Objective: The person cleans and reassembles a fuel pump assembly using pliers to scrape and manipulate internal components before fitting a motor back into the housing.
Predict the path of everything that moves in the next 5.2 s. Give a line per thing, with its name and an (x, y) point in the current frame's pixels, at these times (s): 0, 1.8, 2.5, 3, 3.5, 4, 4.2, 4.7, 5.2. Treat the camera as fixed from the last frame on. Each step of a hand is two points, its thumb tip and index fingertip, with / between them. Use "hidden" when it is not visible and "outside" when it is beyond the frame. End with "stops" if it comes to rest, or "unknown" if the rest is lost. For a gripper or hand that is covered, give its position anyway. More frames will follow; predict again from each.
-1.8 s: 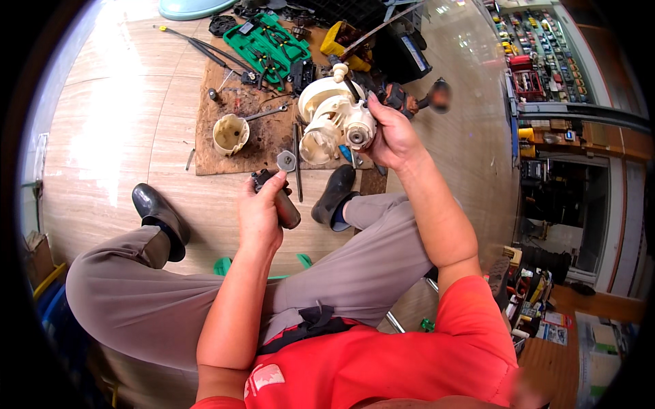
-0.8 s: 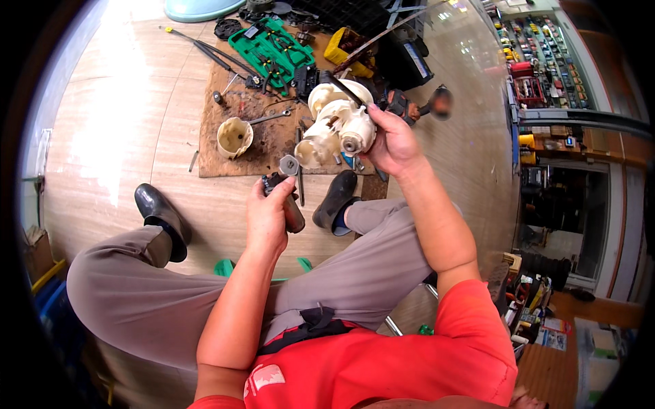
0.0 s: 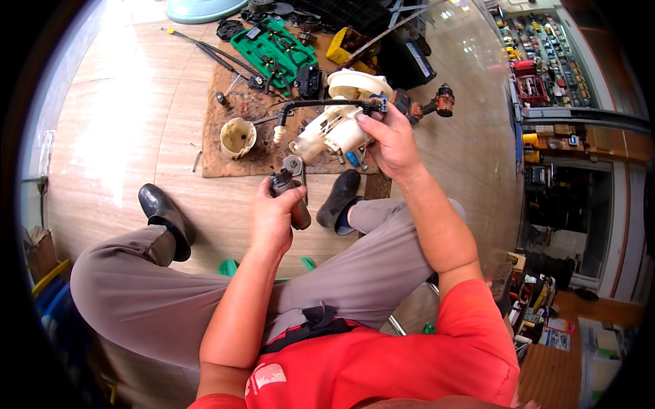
cylindrical metal pump motor: (294, 201) (309, 194) (314, 199) (315, 202) (315, 200) (317, 200) (317, 200) (321, 203) (313, 199)
left hand: (301, 186)/(291, 176) (326, 204)/(318, 181) (329, 210)/(324, 186) (332, 214)/(328, 189) (330, 213)/(328, 186) (331, 213)/(329, 182) (332, 212)/(329, 183) (332, 217)/(332, 187) (283, 175)/(318, 169)

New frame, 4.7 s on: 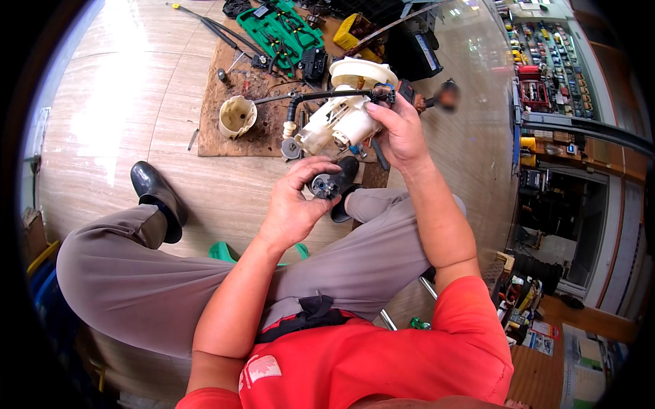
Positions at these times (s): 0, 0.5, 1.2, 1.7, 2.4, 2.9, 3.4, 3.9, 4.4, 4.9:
cylindrical metal pump motor: (323, 188) (316, 183) (283, 174) (285, 179) (285, 181) (285, 180) (305, 179) (311, 182) (306, 179) (306, 178)
left hand: (334, 203)/(336, 171) (287, 155)/(323, 152) (248, 160)/(288, 156) (254, 161)/(288, 162) (258, 165)/(287, 165) (254, 159)/(290, 159) (289, 157)/(302, 155) (310, 168)/(307, 154) (301, 164)/(301, 153) (300, 164)/(302, 154)
right hand: (369, 106)/(366, 87) (370, 105)/(366, 90) (376, 99)/(374, 85) (374, 100)/(371, 87) (371, 103)/(368, 89) (369, 103)/(367, 91) (368, 103)/(366, 89) (370, 100)/(361, 89) (393, 86)/(367, 84) (397, 86)/(366, 84)

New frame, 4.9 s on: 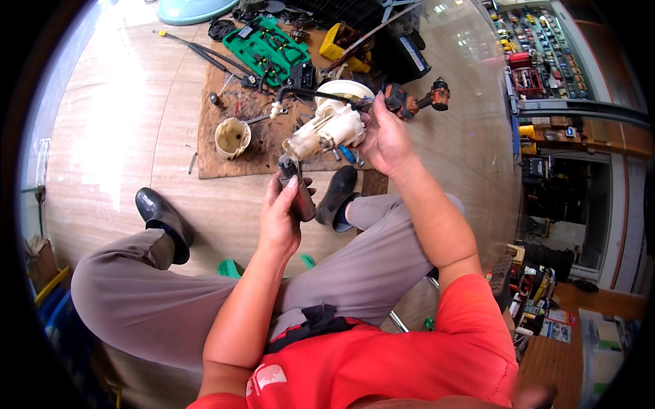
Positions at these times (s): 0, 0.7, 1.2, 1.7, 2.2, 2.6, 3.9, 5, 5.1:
cylindrical metal pump motor: (301, 193) (302, 193) (299, 191) (268, 188) (257, 182) (269, 196) (272, 194) (267, 199) (268, 198)
left hand: (293, 180)/(295, 170) (293, 181)/(296, 170) (292, 180)/(293, 169) (275, 166)/(268, 157) (272, 168)/(264, 159) (269, 169)/(266, 169) (269, 170)/(267, 165) (263, 174)/(260, 172) (265, 175)/(260, 172)
right hand: (379, 94)/(350, 96) (385, 97)/(352, 96) (384, 96)/(356, 97) (378, 96)/(351, 99) (372, 98)/(348, 104) (357, 113)/(347, 114) (347, 117)/(344, 114) (334, 158)/(333, 118) (334, 165)/(330, 128)

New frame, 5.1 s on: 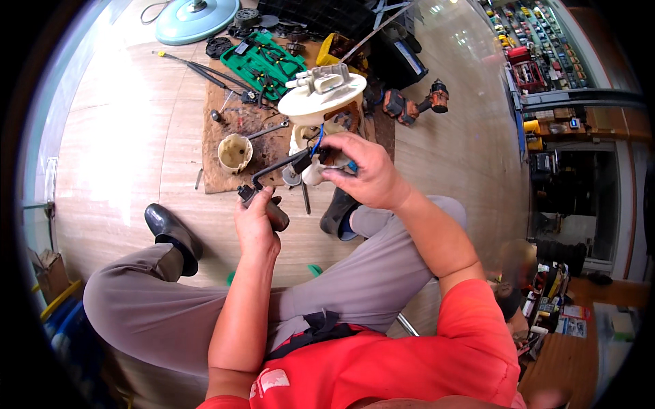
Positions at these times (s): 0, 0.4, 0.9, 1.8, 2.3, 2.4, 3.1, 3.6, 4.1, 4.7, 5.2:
white plastic fuel pump assembly: (318, 128) (320, 124) (312, 128) (314, 125) (329, 151) (327, 154) (322, 160) (306, 160) (298, 158) (299, 159) (322, 155)
cylindrical metal pump motor: (270, 211) (273, 210) (276, 211) (274, 211) (273, 202) (276, 200) (277, 203) (273, 201) (277, 203) (267, 201) (284, 216)
left hand: (266, 189)/(262, 186) (273, 188)/(265, 186) (278, 190)/(268, 189) (273, 189)/(263, 186) (289, 192)/(276, 178) (296, 194)/(283, 178) (302, 196)/(287, 182) (297, 194)/(280, 186) (298, 194)/(276, 186) (293, 192)/(273, 184) (291, 193)/(283, 184)
right hand: (329, 176)/(322, 141) (330, 184)/(319, 159) (331, 189)/(319, 160) (333, 183)/(321, 161) (350, 134)/(348, 119) (349, 137)/(344, 124) (347, 139)/(334, 130) (327, 175)/(325, 157) (313, 185)/(316, 169) (315, 175)/(316, 158) (374, 127)/(380, 112)

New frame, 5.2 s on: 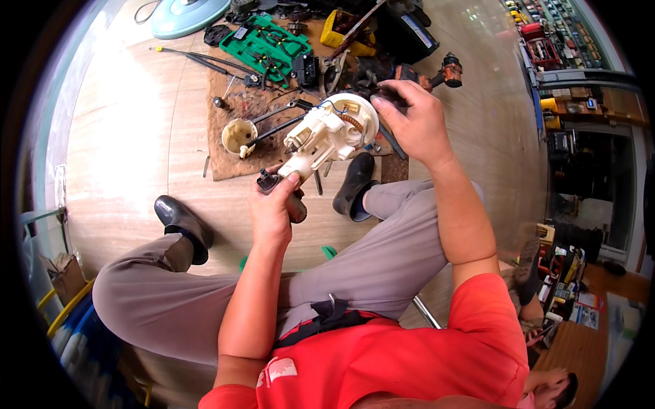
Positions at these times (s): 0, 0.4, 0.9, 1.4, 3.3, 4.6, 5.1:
white plastic fuel pump assembly: (325, 134) (339, 138) (328, 131) (329, 127) (327, 138) (345, 140) (338, 135)
left hand: (294, 176)/(286, 167) (291, 179)/(289, 164) (283, 176)/(285, 165) (291, 175)/(289, 161) (283, 175)/(283, 166) (304, 189)/(295, 164) (303, 184)/(291, 165)
right hand: (378, 101)/(384, 85) (387, 96)/(393, 84) (371, 128)/(372, 80) (372, 135)/(375, 77) (369, 154)/(374, 101) (392, 135)/(411, 112) (392, 124)/(386, 84)

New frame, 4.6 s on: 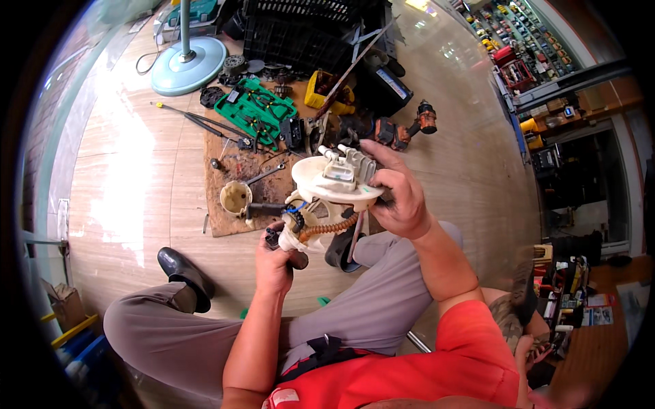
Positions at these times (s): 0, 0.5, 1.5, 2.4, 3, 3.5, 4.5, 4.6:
left hand: (295, 244)/(286, 222) (294, 239)/(282, 223) (290, 232)/(282, 223) stops
right hand: (363, 193)/(373, 175) (364, 183)/(354, 150) (349, 179)/(352, 150) (352, 176)/(354, 149) (355, 176)/(354, 151) (355, 176)/(354, 151) (363, 181)/(355, 153) (363, 181)/(356, 153)

